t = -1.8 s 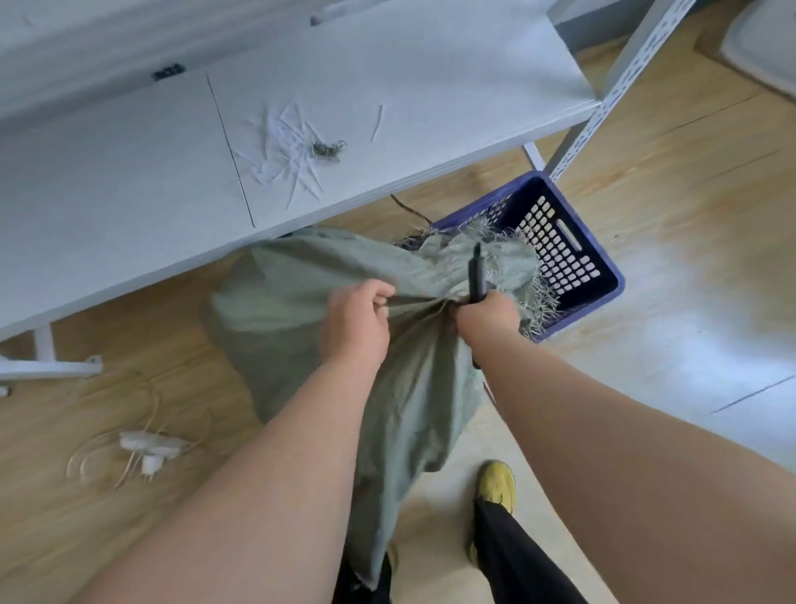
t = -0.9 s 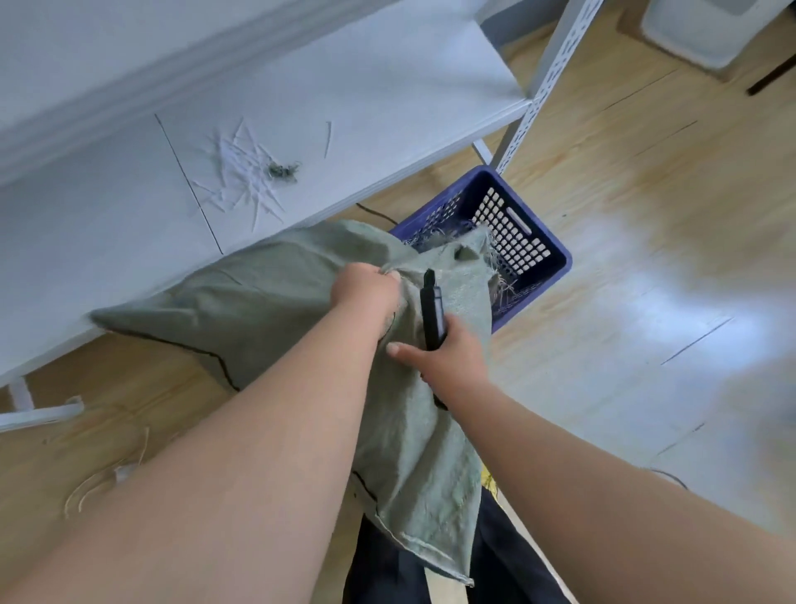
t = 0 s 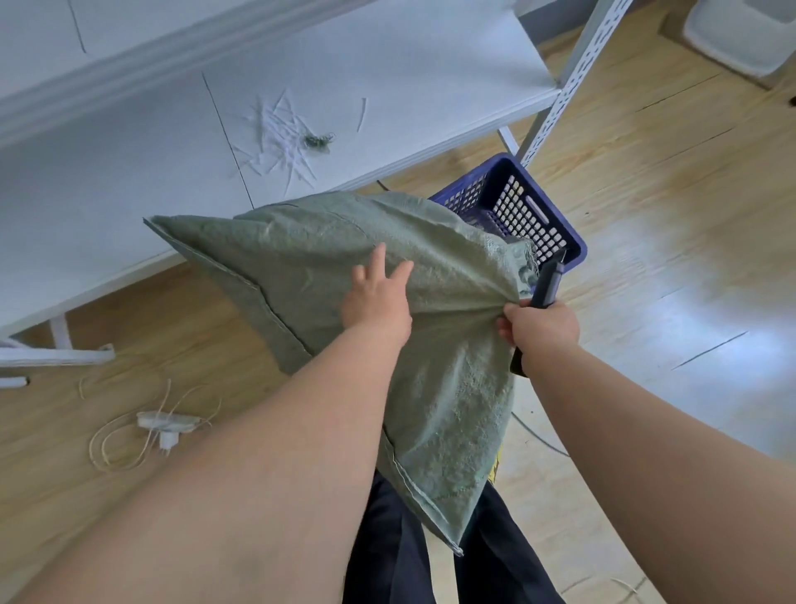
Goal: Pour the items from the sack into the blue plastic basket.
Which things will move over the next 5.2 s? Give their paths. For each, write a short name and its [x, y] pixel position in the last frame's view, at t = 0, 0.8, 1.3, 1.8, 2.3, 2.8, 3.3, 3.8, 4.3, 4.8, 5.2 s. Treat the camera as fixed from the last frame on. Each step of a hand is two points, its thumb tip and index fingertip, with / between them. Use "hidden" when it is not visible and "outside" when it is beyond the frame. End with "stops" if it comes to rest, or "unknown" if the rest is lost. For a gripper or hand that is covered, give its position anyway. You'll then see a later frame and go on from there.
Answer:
green woven sack: [398, 318] [371, 299] [373, 322] [378, 313] [410, 324] [438, 352] [447, 348] [471, 340] [492, 348] [500, 379] [495, 375]
black utility knife: [542, 296] [461, 264] [491, 265] [438, 242] [487, 249] [442, 292] [497, 267] [532, 262] [521, 260] [489, 223] [461, 189]
left hand: [404, 315]/[408, 255] [427, 259]/[433, 257] [316, 242]/[348, 170] [398, 244]/[408, 239] [286, 247]/[286, 229] [391, 306]/[420, 291] [409, 297]/[420, 281] [436, 282]/[450, 264] [480, 302]/[466, 251] [407, 309]/[422, 303] [454, 351]/[397, 363]
right hand: [508, 306]/[518, 305] [435, 286]/[436, 258] [461, 288]/[464, 285] [413, 271]/[418, 246] [453, 264]/[457, 258] [414, 321]/[419, 302] [467, 295]/[471, 287] [495, 283]/[505, 279] [503, 302]/[501, 275] [479, 293]/[461, 229] [419, 231]/[443, 227]

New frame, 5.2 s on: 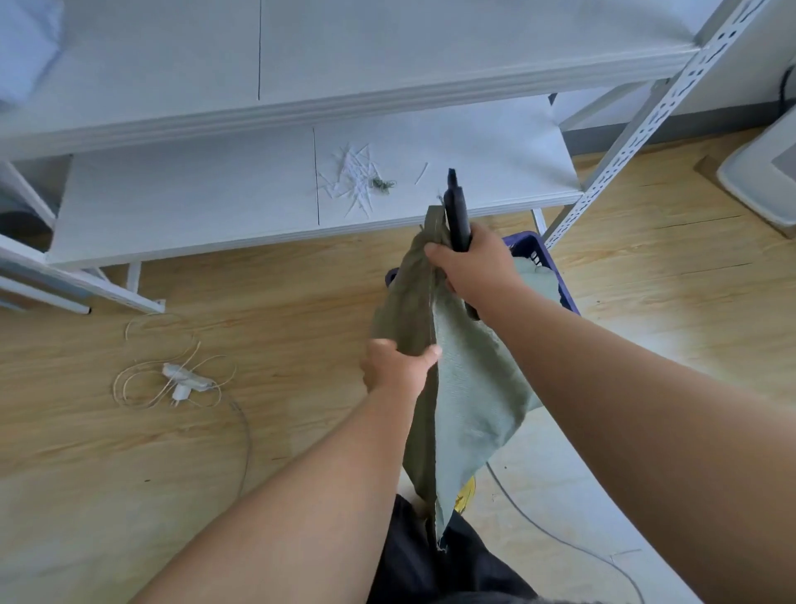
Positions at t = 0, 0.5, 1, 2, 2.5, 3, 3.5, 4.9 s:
green woven sack: [458, 361] [431, 351] [437, 329] [466, 286] [524, 265] [524, 237] [550, 210] [575, 219]
black utility knife: [459, 227] [468, 255] [524, 205] [497, 165] [537, 153] [575, 141] [583, 63] [609, 124]
left hand: [435, 344]/[393, 347] [313, 284]/[311, 274] [360, 235]/[366, 229] [404, 283]/[411, 287] [483, 198]/[497, 189] [529, 292]/[489, 243] [517, 179]/[525, 169] [529, 148]/[536, 121]
right hand: [428, 245]/[442, 246] [446, 265]/[449, 272] [491, 221]/[494, 218] [463, 183]/[472, 179] [507, 241]/[527, 219] [540, 176]/[556, 160] [572, 99]/[571, 95] [572, 149]/[572, 150]

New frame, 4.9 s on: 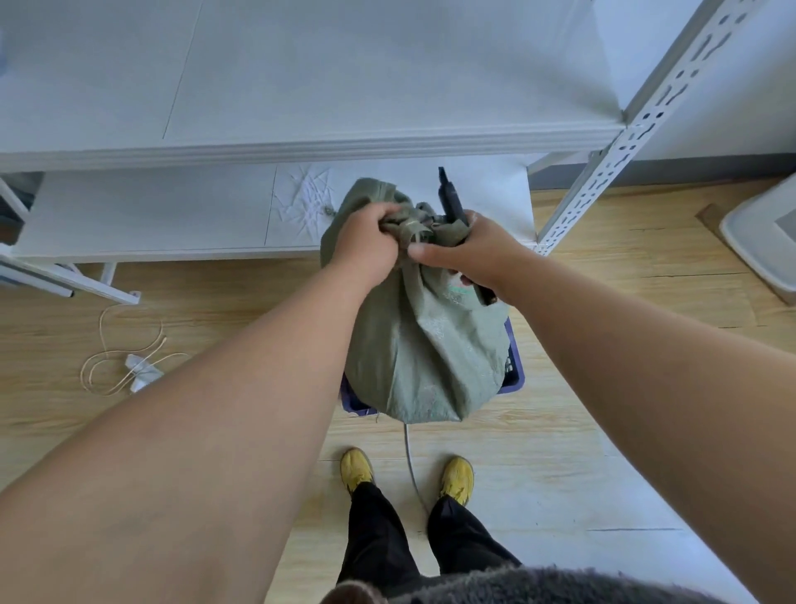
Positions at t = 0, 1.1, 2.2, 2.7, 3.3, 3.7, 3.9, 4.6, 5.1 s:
green woven sack: [425, 311] [437, 351] [383, 313] [403, 304] [399, 291] [408, 253] [405, 265] [419, 248] [414, 278]
black utility knife: [458, 222] [456, 243] [434, 194] [471, 213] [461, 173] [487, 89] [490, 120] [500, 39] [495, 172]
left hand: [387, 233]/[403, 203] [408, 298]/[390, 242] [365, 220]/[371, 208] [410, 212]/[354, 142] [401, 196]/[393, 186] [400, 138]/[395, 133] [425, 169]/[409, 138] [427, 109]/[415, 75] [421, 131]/[397, 110]
right hand: [406, 249]/[431, 239] [438, 291]/[446, 267] [396, 185]/[409, 204] [426, 224]/[443, 228] [400, 192]/[423, 188] [435, 129]/[445, 129] [444, 143]/[458, 140] [449, 108]/[448, 77] [421, 196]/[459, 160]

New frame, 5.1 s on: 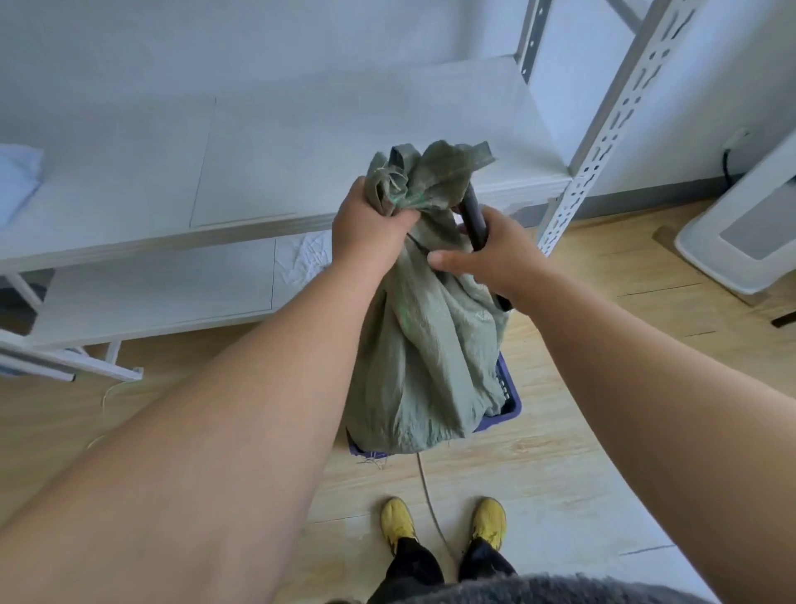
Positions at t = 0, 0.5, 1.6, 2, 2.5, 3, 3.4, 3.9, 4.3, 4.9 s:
green woven sack: [427, 318] [435, 295] [440, 203] [438, 233] [426, 241] [423, 300] [403, 310] [401, 276] [406, 255] [404, 281]
black utility knife: [479, 230] [475, 214] [485, 63] [481, 138] [474, 199] [464, 237] [452, 259] [445, 205] [448, 199] [437, 225]
left hand: [419, 207]/[398, 193] [431, 247]/[410, 235] [411, 105]/[393, 97] [422, 202]/[404, 197] [413, 194]/[377, 191] [393, 232]/[383, 251] [385, 237]/[384, 262] [361, 266]/[373, 265] [369, 250]/[380, 254] [406, 276]/[393, 266]
right hand: [426, 254]/[449, 224] [433, 222]/[446, 208] [437, 77]/[454, 72] [430, 137]/[449, 142] [432, 202]/[452, 206] [415, 242]/[445, 241] [408, 267]/[432, 271] [410, 209]/[420, 211] [419, 198]/[429, 203] [389, 224]/[408, 235]

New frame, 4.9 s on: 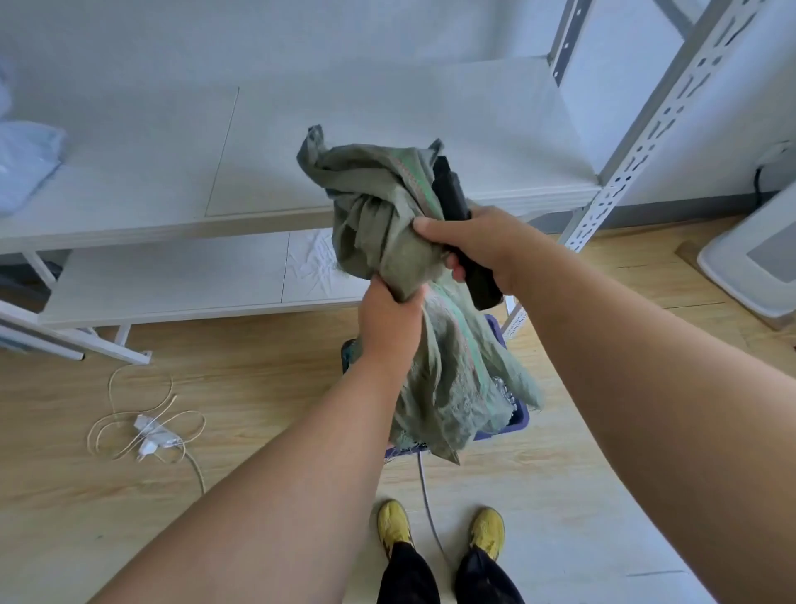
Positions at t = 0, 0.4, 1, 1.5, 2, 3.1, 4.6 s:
green woven sack: [423, 286] [442, 266] [427, 242] [414, 224] [413, 190] [400, 199] [405, 170]
black utility knife: [463, 230] [483, 248] [468, 222] [473, 265] [474, 231] [473, 250] [501, 256]
small cardboard box: [448, 453] [455, 445] [456, 428] [454, 422] [438, 425] [458, 469] [458, 469]
crumpled silver-grey mailer bag: hidden [491, 415] [500, 403] [501, 411] [498, 409] [472, 424] [473, 419]
large white mailer bag: hidden hidden hidden hidden hidden [399, 412] [414, 375]
left hand: [425, 281]/[412, 270] [442, 207]/[417, 201] [423, 276]/[408, 260] [422, 233]/[410, 229] [417, 196]/[407, 199] [422, 235]/[413, 226] [451, 242]/[442, 229]
right hand: [412, 227]/[431, 239] [443, 253]/[465, 249] [426, 218]/[448, 223] [430, 255]/[442, 249] [436, 211]/[444, 206] [423, 260]/[448, 254] [450, 265]/[474, 253]

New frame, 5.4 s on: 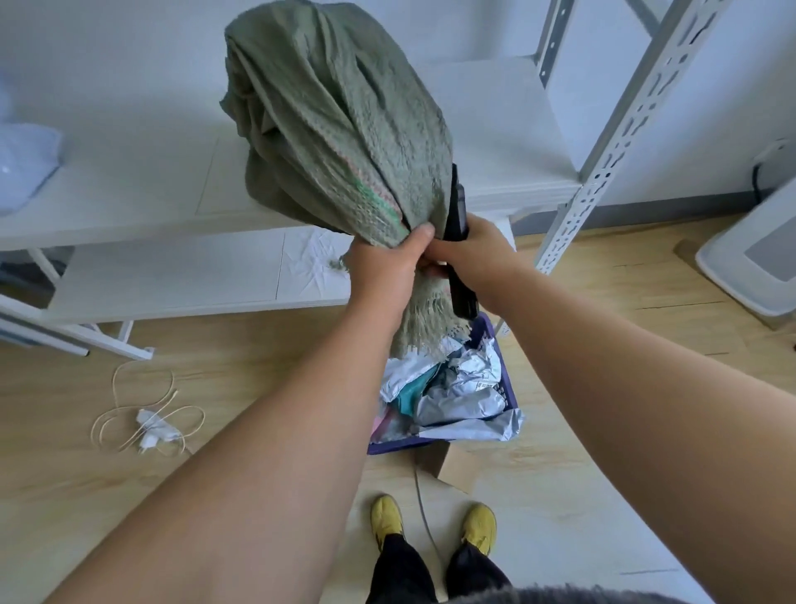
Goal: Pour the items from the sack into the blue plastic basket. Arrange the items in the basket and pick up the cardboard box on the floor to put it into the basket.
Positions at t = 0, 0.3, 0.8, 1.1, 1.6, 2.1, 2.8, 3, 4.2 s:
green woven sack: [361, 162] [306, 149] [257, 235] [104, 348] [45, 561] [252, 588] [303, 582] [308, 555] [377, 468]
black utility knife: [459, 243] [439, 224] [380, 335] [242, 462] [204, 556] [440, 447] [439, 400] [457, 387] [509, 389]
large white mailer bag: [408, 371] [385, 361] stops
left hand: [433, 225]/[406, 218] [333, 192]/[314, 195] [256, 324]/[240, 323] [35, 482]/[24, 467] outside outside [314, 587]/[291, 601] [344, 547]/[295, 571] [476, 400]/[446, 436]
right hand: [421, 248]/[423, 242] [393, 224]/[387, 194] [322, 334]/[314, 305] [151, 478]/[148, 440] [128, 599]/[118, 558] [402, 471]/[394, 451] [413, 414]/[407, 405] [435, 399]/[432, 391] [494, 392]/[498, 389]

